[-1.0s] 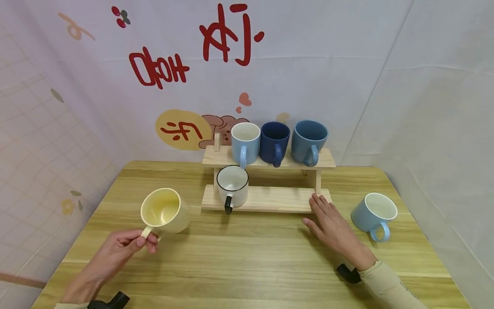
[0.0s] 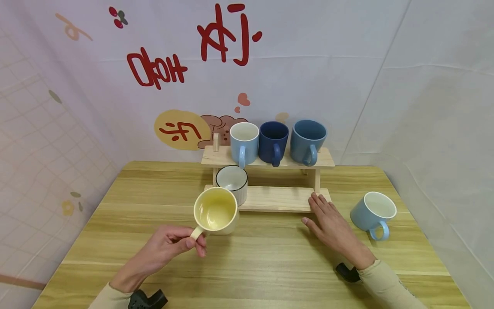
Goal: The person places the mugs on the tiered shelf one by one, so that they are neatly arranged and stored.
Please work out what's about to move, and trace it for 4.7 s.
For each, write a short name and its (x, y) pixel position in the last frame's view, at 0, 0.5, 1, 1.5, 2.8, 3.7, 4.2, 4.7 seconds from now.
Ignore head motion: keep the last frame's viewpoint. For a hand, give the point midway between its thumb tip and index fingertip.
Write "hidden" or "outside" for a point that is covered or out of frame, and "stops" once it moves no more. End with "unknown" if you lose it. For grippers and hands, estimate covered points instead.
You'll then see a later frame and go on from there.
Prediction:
yellow mug: (216, 212) (248, 210) (260, 205) (266, 196) (265, 184) stops
left hand: (199, 246) (233, 241) (251, 233) (265, 222) (272, 205) (260, 211) (237, 211) (209, 199)

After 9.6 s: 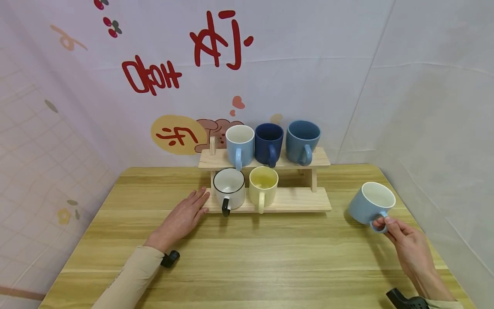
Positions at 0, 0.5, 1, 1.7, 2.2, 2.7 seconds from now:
light blue mug with white inside: (372, 203) (367, 201) (355, 194) (329, 190) (311, 192) hidden
right hand: (384, 224) (380, 220) (367, 215) (338, 210) (318, 211) unknown

